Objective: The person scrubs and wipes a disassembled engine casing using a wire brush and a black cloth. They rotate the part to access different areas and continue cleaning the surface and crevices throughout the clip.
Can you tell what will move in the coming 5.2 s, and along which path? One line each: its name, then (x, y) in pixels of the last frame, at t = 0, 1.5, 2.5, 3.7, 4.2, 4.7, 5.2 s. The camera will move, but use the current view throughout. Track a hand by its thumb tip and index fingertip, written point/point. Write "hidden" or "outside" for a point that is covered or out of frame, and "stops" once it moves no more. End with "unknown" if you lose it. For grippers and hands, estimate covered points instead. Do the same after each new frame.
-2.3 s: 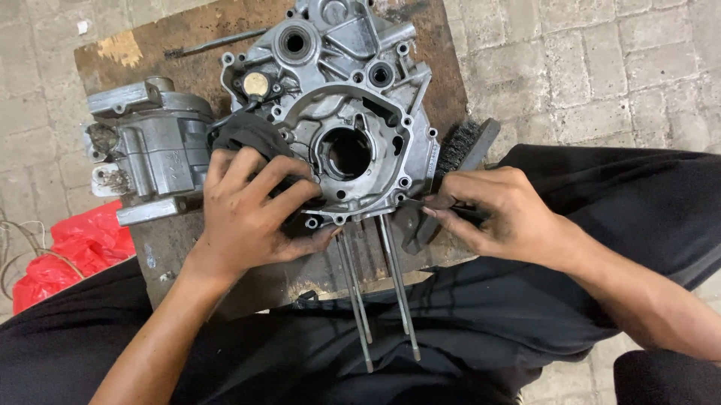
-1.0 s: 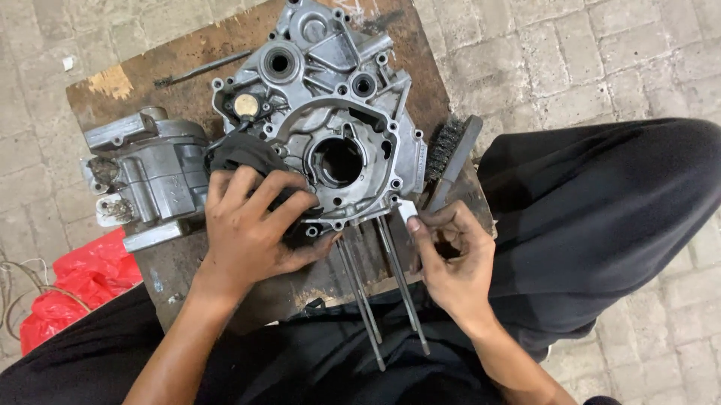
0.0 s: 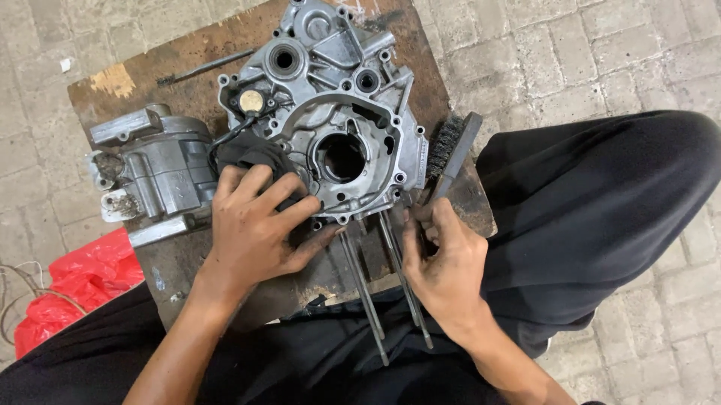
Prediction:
right hand: (410, 223)/(417, 222) (411, 223)/(418, 226) (424, 221)/(427, 219) (411, 223)/(417, 222) (411, 223)/(418, 228) (411, 219)/(420, 225) (433, 215)/(433, 212)

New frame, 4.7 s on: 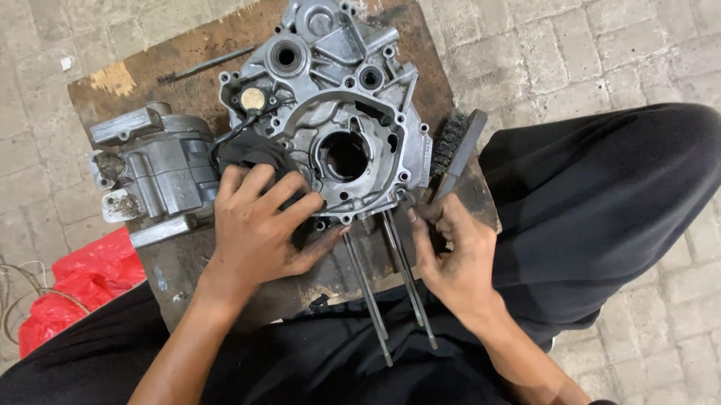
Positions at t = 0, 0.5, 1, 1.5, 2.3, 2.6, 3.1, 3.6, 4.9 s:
black cloth: (255, 154) (258, 152) (256, 151) (257, 153) (261, 152) (259, 156) (257, 157) (283, 187) (335, 226)
flat dark scraper blade: (415, 206) (422, 203) (422, 186) (421, 184) (419, 194) (418, 198) (417, 199) (419, 192) (415, 309)
left hand: (344, 218)/(315, 203) (344, 218)/(318, 200) (345, 216)/(317, 200) (346, 217)/(318, 203) (345, 218)/(319, 202) (347, 220)/(318, 202) (343, 223)/(317, 204) (319, 220)/(300, 164) (324, 270)/(314, 264)
right hand: (416, 218)/(425, 223) (438, 213)/(438, 211) (446, 198)/(435, 187) (443, 196)/(436, 188) (432, 203)/(432, 205) (434, 206)/(424, 203) (438, 210)/(432, 207) (437, 212)/(430, 204) (420, 317)/(428, 306)

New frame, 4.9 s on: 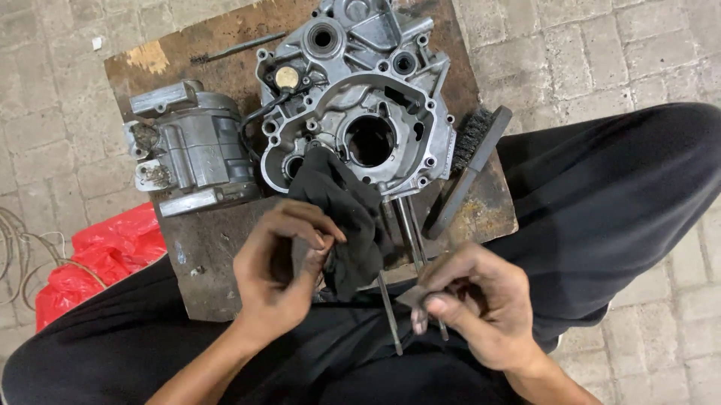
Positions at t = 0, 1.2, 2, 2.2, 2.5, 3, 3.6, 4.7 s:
black cloth: (344, 214) (336, 193) (332, 194) (332, 194) (335, 193) stops
flat dark scraper blade: (419, 298) (411, 186) (422, 185) (417, 189) (443, 184) (433, 188) (435, 183) (437, 205)
left hand: (331, 257)/(321, 249) (337, 225)/(339, 185) (331, 227)/(333, 187) (332, 228)/(333, 186) (332, 224)/(334, 186) (335, 223)/(336, 187) (334, 222)/(336, 188) (326, 220)/(337, 189)
right hand: (424, 306)/(432, 296) (436, 197)/(416, 185) (433, 187)/(420, 186) (432, 188)/(419, 185) (458, 193)/(452, 181) (463, 190)/(437, 182) (470, 180)/(441, 176) (439, 211)/(445, 207)

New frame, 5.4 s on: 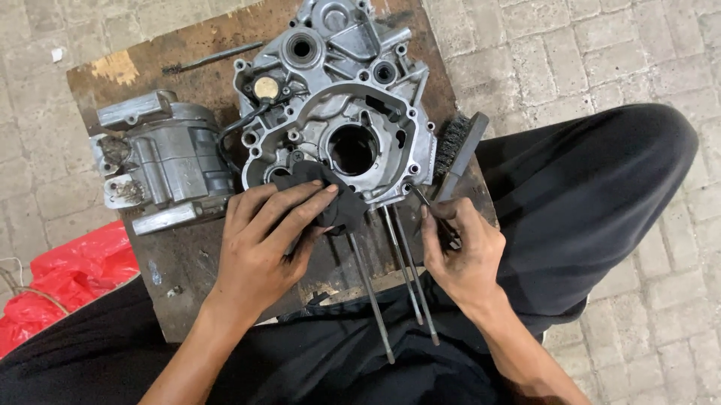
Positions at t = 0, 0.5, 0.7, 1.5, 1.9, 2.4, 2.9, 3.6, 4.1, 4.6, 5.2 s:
flat dark scraper blade: (430, 207) (423, 201) (419, 200) (428, 192) (446, 170) (449, 181) (462, 88) (445, 129) (444, 123) (441, 122) (438, 128)
left hand: (318, 223)/(331, 191) (318, 225)/(331, 192) (318, 224)/(331, 192) (318, 224)/(331, 190) (300, 226)/(332, 195) (315, 219)/(334, 197) (302, 230)/(327, 197) stops
right hand: (427, 214)/(436, 218) (422, 206)/(433, 219) (418, 208)/(431, 222) (432, 195)/(439, 197) (448, 177)/(447, 169) (442, 183)/(443, 184) (462, 106)/(448, 100) (442, 141)/(438, 140) (438, 127)/(435, 127) (435, 129)/(432, 132) (434, 129)/(432, 133)

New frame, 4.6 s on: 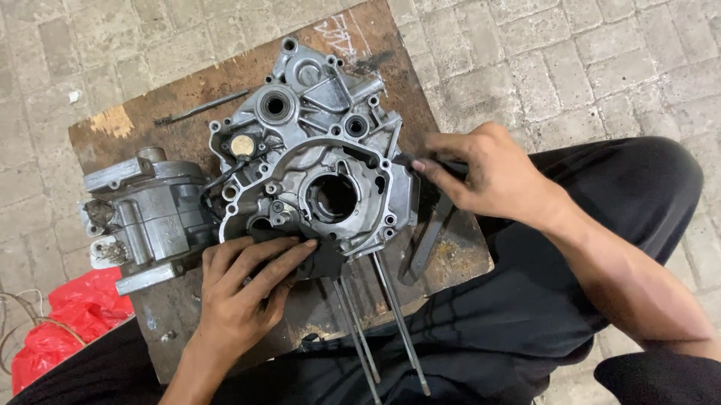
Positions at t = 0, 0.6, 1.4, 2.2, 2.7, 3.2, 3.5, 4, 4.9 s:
black cloth: (311, 251) (310, 249) (309, 252) (311, 254) (312, 254) (288, 266) (265, 216) (341, 197) (393, 172)
flat dark scraper blade: (426, 163) (423, 170) (424, 174) (429, 159) (425, 174) (432, 168) (444, 155) (449, 157) (458, 142)
left hand: (288, 271)/(308, 245) (288, 271)/(307, 244) (290, 276)/(307, 245) (291, 277)/(308, 246) (287, 278)/(310, 247) (269, 284)/(282, 259) (271, 230)/(238, 212) (354, 207)/(347, 179) (379, 205)/(377, 164)
right hand: (420, 171)/(418, 172) (418, 171)/(418, 175) (420, 179)/(418, 176) (417, 168)/(415, 170) (419, 177)/(415, 174) (429, 178)/(426, 179) (436, 153)/(440, 162) (439, 159)/(440, 161) (449, 141)/(452, 147)

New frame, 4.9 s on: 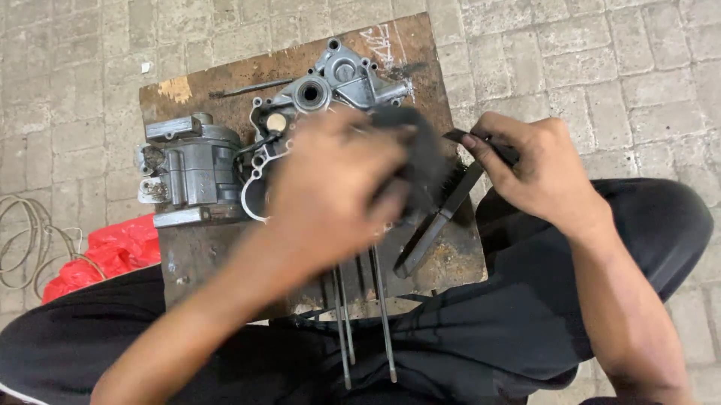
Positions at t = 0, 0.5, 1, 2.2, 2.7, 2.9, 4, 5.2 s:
black cloth: (411, 158) (375, 204) (375, 218) (328, 179) (316, 226) (334, 223) (351, 227) (359, 211)
flat dark scraper blade: (478, 145) (485, 142) (496, 137) (508, 141) (514, 142) (511, 143) (503, 140) (502, 137)
left hand: (393, 185)/(398, 148) (417, 236)/(411, 195) (394, 270)/(389, 263) (294, 198)/(282, 214) (323, 271)/(321, 243) (375, 261)/(394, 232) (380, 242)/(396, 233) (389, 255)/(384, 196)
right hand: (470, 143)/(472, 149) (478, 141)/(485, 150) (487, 136)/(494, 149) (497, 139)/(503, 151) (504, 140)/(510, 148) (503, 141)/(510, 150) (494, 138)/(500, 146) (493, 137)/(498, 143)

